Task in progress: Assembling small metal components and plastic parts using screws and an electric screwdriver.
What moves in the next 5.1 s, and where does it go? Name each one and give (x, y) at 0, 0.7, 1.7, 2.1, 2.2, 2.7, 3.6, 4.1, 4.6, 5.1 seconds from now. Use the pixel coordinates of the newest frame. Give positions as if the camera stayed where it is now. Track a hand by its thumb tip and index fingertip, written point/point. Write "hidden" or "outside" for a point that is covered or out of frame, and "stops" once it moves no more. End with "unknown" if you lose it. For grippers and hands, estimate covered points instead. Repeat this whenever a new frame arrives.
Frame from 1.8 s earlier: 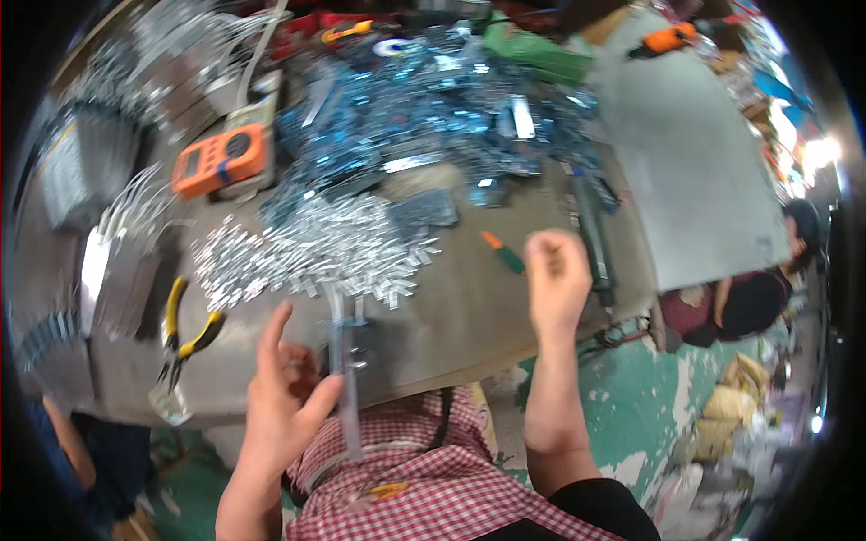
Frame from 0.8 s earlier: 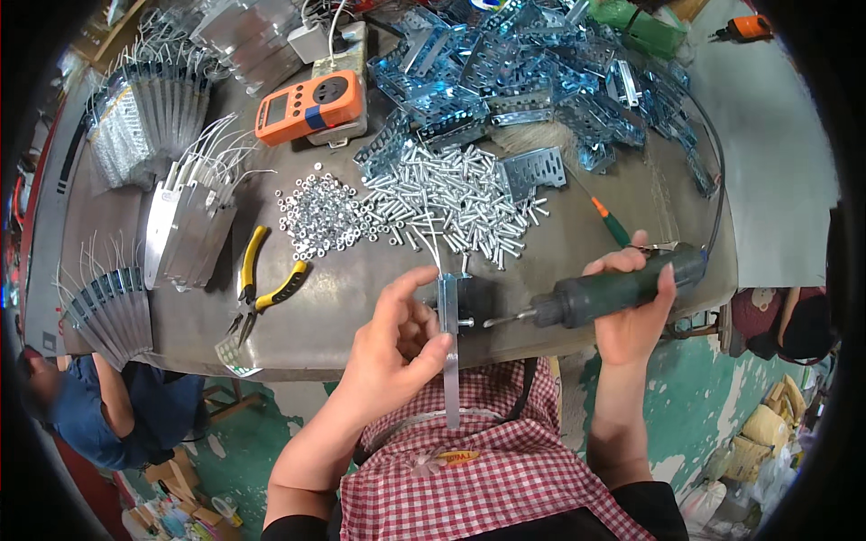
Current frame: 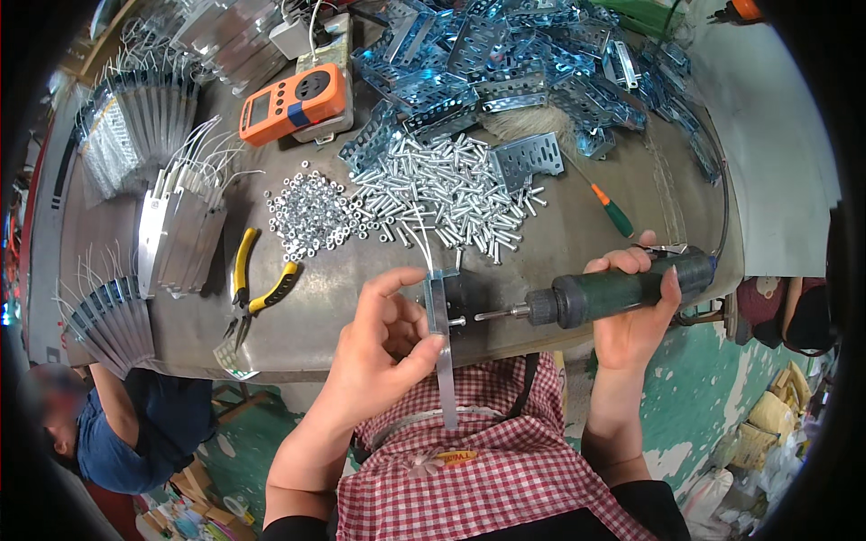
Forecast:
dark green electric screwdriver: (616, 291) (589, 288) (590, 289) (592, 282) (592, 284) (584, 288) (579, 296) stops
yellow-handled pliers: (252, 293) (252, 293) (252, 293) (252, 293) (252, 293) (252, 293) (252, 293) (252, 293) (252, 293) (255, 311)
wired metal plate with bracket: (441, 338) (451, 339) (449, 338) (440, 341) (436, 342) (463, 382) (447, 302) (437, 311) (430, 314) (430, 314)
left hand: (437, 342)/(415, 275) (384, 292)/(365, 259) (426, 330)/(426, 317) (442, 339)/(411, 304) (438, 340)/(415, 300) (453, 403)/(423, 328) (287, 271)/(278, 256) (425, 364)/(425, 348) (396, 346)/(373, 314) (257, 325)/(244, 313)
right hand: (675, 273)/(650, 231) (652, 267)/(625, 228) (654, 268)/(630, 237) (644, 263)/(620, 230) (641, 267)/(620, 231) (661, 264)/(630, 221) (640, 270)/(610, 230) (645, 276)/(617, 238) (640, 280)/(613, 243) (637, 274)/(610, 238)

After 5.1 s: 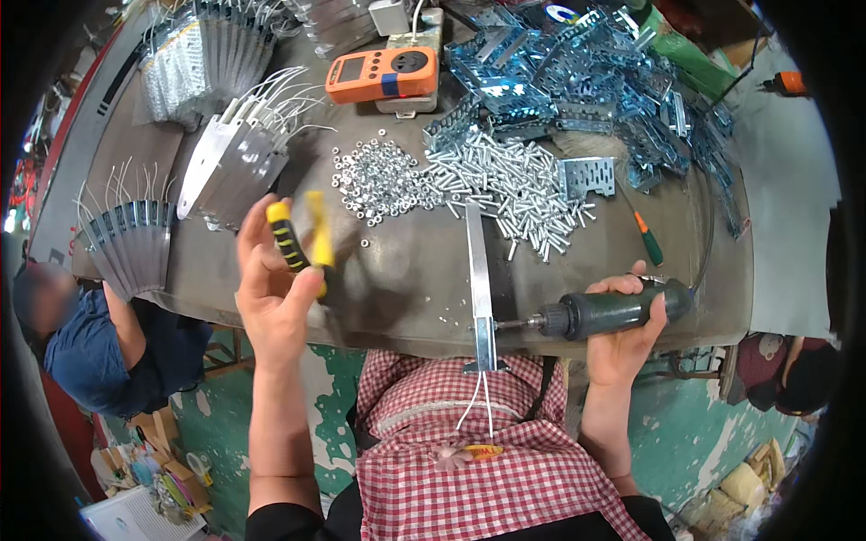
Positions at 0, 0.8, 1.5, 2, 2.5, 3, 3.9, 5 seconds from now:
dark green electric screwdriver: (612, 310) (613, 311) (632, 309) (628, 310) (617, 322) (612, 312) (693, 263) (720, 258)
yellow-handled pliers: (306, 254) (439, 294) (487, 302) (445, 286) (427, 283) (403, 271) (271, 263) (271, 263)
wired metal plate with bracket: (480, 295) (480, 295) (483, 287) (485, 281) (481, 292) (461, 291) (434, 232) (93, 263)
perforated bluish metal bracket: (587, 177) (587, 177) (587, 177) (587, 177) (587, 177) (587, 177) (587, 177) (515, 272)
left hand: (307, 267)/(295, 253) (505, 362)/(493, 304) (538, 339)/(528, 316) (503, 311)/(505, 280) (471, 294)/(471, 257) (442, 280)/(439, 254) (429, 277)/(413, 210) (158, 215)/(115, 204)
right hand: (664, 299)/(644, 263) (664, 299)/(643, 264) (685, 313)/(674, 268) (680, 302)/(662, 261) (659, 313)/(647, 278) (660, 310)/(647, 267) (694, 212)/(709, 202) (534, 290)/(532, 256)

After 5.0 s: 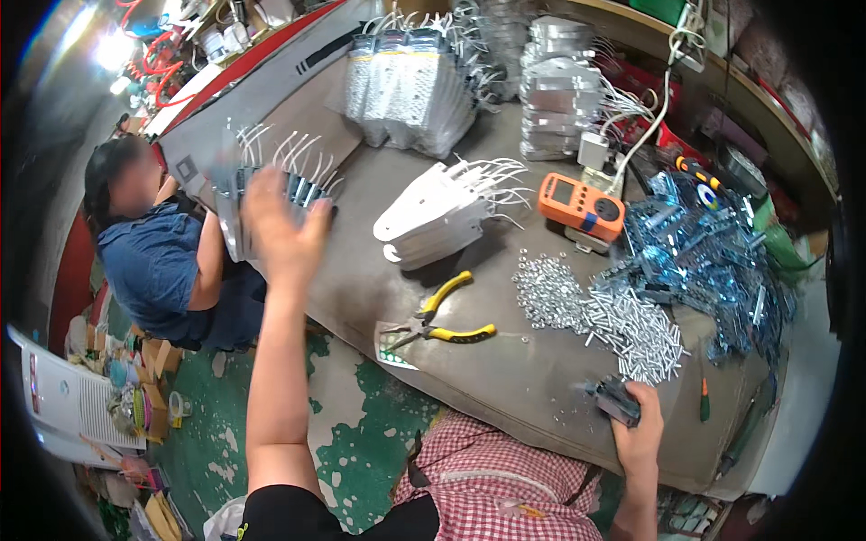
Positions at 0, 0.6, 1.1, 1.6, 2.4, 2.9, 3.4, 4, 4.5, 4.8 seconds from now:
tapered metal plate with white wires: hidden (562, 359) (573, 412) (593, 466) (544, 440) (546, 433) (536, 427) (527, 413) (539, 431) (548, 432)
perforated bluish metal bracket: (616, 400) (561, 420) (576, 411) (596, 453) (564, 403) (566, 392) (557, 393) (545, 369) (560, 375) (574, 384)
small silver screw: hidden hidden hidden hidden hidden hidden hidden hidden (550, 398) (566, 406)
left hand: (330, 211)/(288, 172) (568, 414)/(544, 274) (584, 468)/(557, 346) (561, 485)/(599, 429) (554, 406)/(566, 427) (551, 402)/(567, 416) (541, 423)/(554, 418) (529, 384)/(546, 384) (544, 405)/(553, 391) (561, 420)/(561, 387)
right hand: (616, 416)/(629, 391) (554, 425)/(577, 386) (566, 430)/(600, 393) (594, 472)/(613, 441) (594, 413)/(600, 399) (596, 427)/(604, 417) (567, 417)/(585, 392) (597, 342)/(595, 331) (562, 412)/(568, 400) (574, 423)/(580, 416)

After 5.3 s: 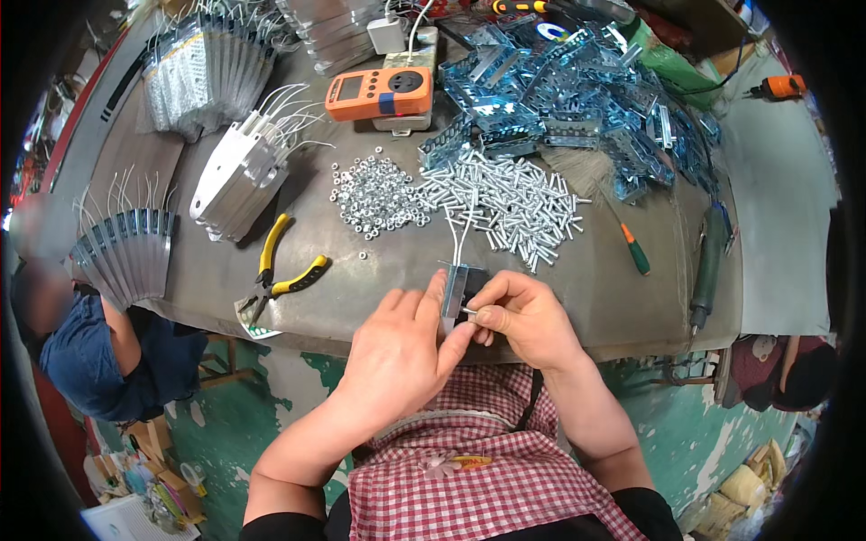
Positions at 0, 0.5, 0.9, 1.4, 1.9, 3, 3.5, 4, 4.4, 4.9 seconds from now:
dark green electric screwdriver: (709, 264) (709, 264) (709, 249) (626, 302) (623, 298) (614, 298) (600, 294) (594, 291) stops
tapered metal plate with white wires: (451, 325) (447, 348) (443, 346) (446, 344) (448, 345) (452, 346) (450, 342) (455, 335) stops
perforated bluish metal bracket: (460, 287) (450, 274) (439, 281) (448, 271) (446, 273) (448, 274) (448, 275) (448, 287) (452, 286) (460, 286)
left hand: (455, 332)/(436, 275) (448, 320)/(459, 300) (440, 317)/(444, 303) (456, 314)/(460, 297) (455, 314)/(458, 300) (457, 313)/(459, 299) (459, 314)/(465, 288) (459, 326)/(438, 255) (466, 320)/(457, 257) (472, 323)/(471, 261)
right hand: (475, 312)/(471, 305) (458, 310)/(463, 309) (689, 264)/(715, 249) (652, 303)/(642, 248) (659, 289)/(634, 243) (673, 293)/(655, 249) (657, 277)/(636, 249) (646, 273)/(626, 250) stops

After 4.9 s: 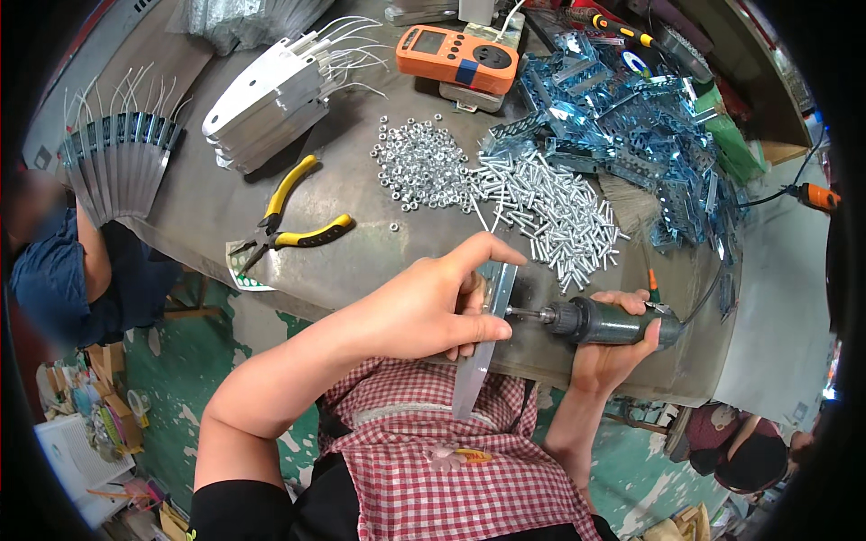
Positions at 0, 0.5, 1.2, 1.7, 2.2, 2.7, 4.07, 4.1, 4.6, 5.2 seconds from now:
tapered metal plate with white wires: (483, 338) (480, 336) (473, 338) (473, 336) (464, 334) (448, 333) (487, 289) stops
perforated bluish metal bracket: (498, 288) (495, 285) (482, 284) (477, 285) (472, 285) (451, 280) (483, 344) stops
left hand: (502, 331)/(514, 265) (482, 333)/(490, 246) (458, 311)/(463, 298) (459, 312)/(465, 300) (476, 334)/(461, 281) (465, 332)/(455, 295) (466, 318)/(467, 303) (467, 324)/(469, 309) (470, 330)/(471, 316) (471, 330)/(470, 309)
right hand: (659, 321)/(647, 296) (655, 321)/(643, 285) (655, 322)/(639, 287) (658, 324)/(645, 294) (655, 321)/(641, 288) (648, 321)/(640, 288) (658, 341)/(647, 301) stops

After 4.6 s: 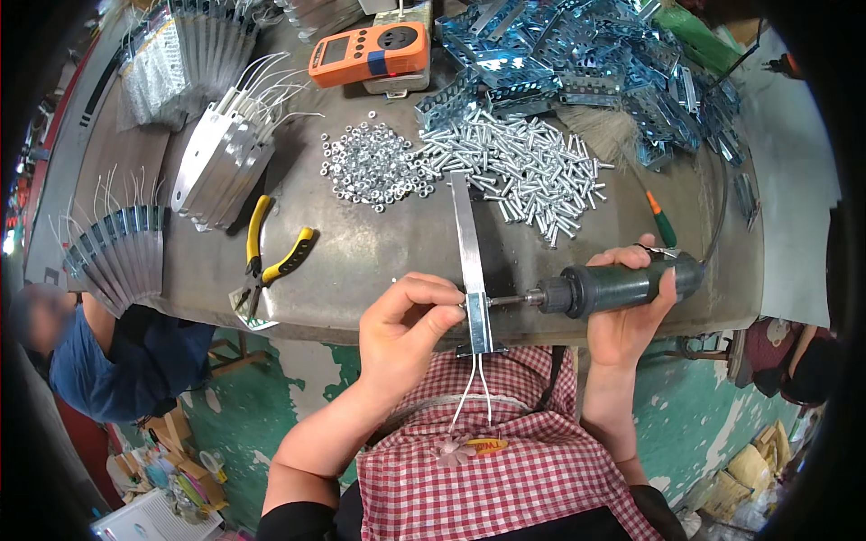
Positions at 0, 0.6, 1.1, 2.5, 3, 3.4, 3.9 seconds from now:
dark green electric screwdriver: (617, 287) (617, 285) (614, 283) (625, 281) (629, 296) (637, 296) (632, 287)
yellow-handled pliers: (265, 262) (265, 262) (264, 251) (413, 278) (419, 267) (434, 264) (447, 265)
left hand: (456, 314)/(453, 299) (457, 314)/(449, 293) (289, 256)/(275, 240) (491, 301)/(481, 217) (466, 275)/(451, 202) (460, 280)/(451, 202) (466, 288)/(455, 212)

